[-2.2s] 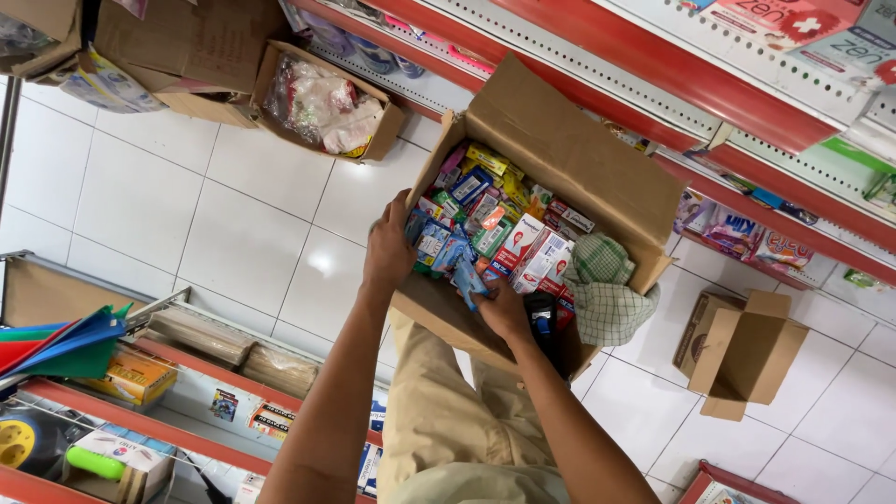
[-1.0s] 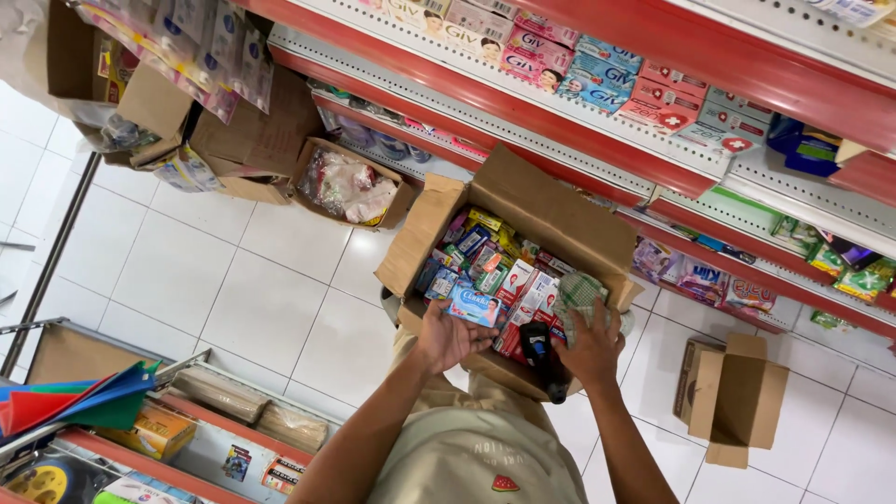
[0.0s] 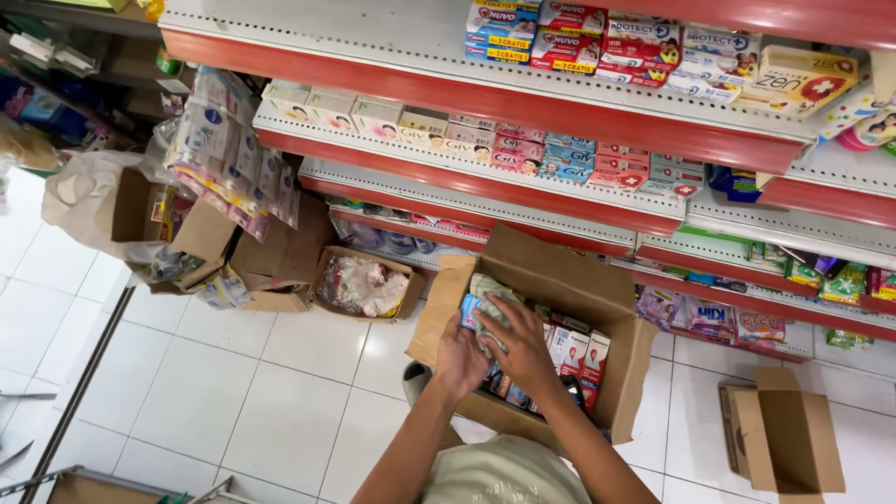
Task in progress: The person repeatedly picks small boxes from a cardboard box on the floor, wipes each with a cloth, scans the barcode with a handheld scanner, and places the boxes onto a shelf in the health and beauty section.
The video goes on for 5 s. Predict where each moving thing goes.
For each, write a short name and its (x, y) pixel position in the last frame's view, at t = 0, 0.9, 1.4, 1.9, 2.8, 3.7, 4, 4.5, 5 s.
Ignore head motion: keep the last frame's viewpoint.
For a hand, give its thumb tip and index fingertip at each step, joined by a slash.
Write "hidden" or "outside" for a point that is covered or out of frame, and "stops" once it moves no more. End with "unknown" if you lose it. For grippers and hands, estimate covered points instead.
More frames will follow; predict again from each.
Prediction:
light blue soap box: (470, 312) (447, 337) (488, 333) (483, 329) (482, 273) (485, 273) (486, 274) (479, 293) (489, 305)
green checkered cloth: (496, 304) (489, 315) (655, 355) (608, 364) stops
black handheld barcode scanner: (571, 393) (571, 393) (571, 393) (564, 397) (546, 344) (537, 353) (541, 352) (557, 377) (560, 382)
left hand: (458, 312)/(486, 304) (443, 300)/(474, 296) (464, 310)/(491, 315) (468, 306)/(490, 314) (475, 277)/(473, 263) (473, 274)/(467, 266) (475, 274)/(468, 267) (471, 291)/(462, 282) (474, 298)/(484, 296)
right hand: (483, 339)/(474, 312) (454, 356)/(458, 324) (603, 369)/(618, 340) (572, 428)/(577, 404) (525, 388)/(540, 344) (523, 406)/(508, 353) (531, 404)/(512, 361) (556, 407)/(571, 371) (544, 388)/(560, 368)

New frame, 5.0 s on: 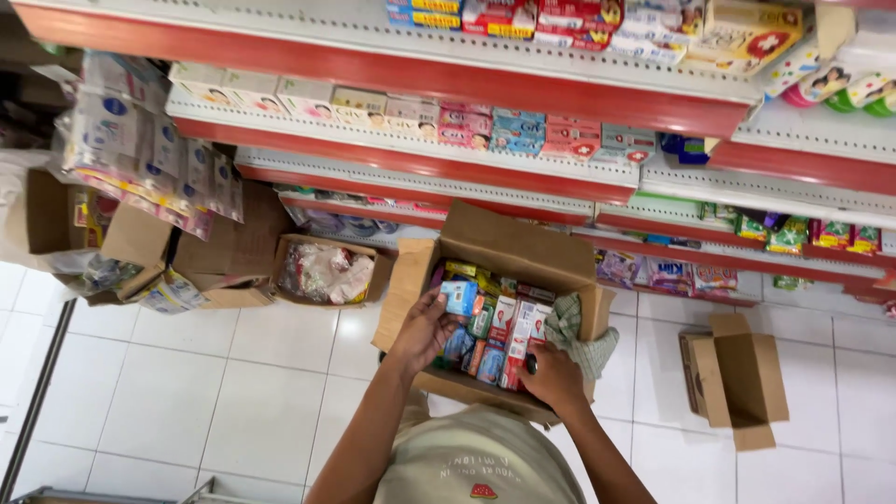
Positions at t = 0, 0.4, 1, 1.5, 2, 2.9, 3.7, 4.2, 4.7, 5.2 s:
light blue soap box: (458, 297) (422, 262) (328, 93) (331, 69) (349, 50) (347, 23) stops
light blue soap box: (491, 365) (491, 365) (491, 365) (491, 365) (491, 365) (491, 365) (476, 351) (472, 348) (453, 324) (435, 285)
green checkered cloth: (580, 337) (580, 337) (580, 337) (580, 337) (580, 337) (580, 337) (580, 337) (580, 337) (574, 351) (447, 315)
black handheld barcode scanner: (532, 364) hidden hidden hidden hidden hidden (542, 387) stops
left hand: (442, 295)/(452, 291) (424, 264)/(453, 267) (319, 104)/(305, 74) (335, 92)/(331, 65) (348, 71)/(347, 48) (411, 300)/(408, 278) (424, 349)/(421, 326) (457, 331)/(481, 339) (438, 310)/(463, 302) (416, 281)/(451, 264)
right hand: (518, 374)/(531, 352) (423, 287)/(438, 247) (341, 123)/(353, 100) (379, 89)/(392, 41) (403, 94)/(403, 47) (483, 316)/(490, 293) (481, 357)/(480, 331) (490, 339)/(491, 312) (593, 305)/(579, 308) (440, 350)/(451, 347)

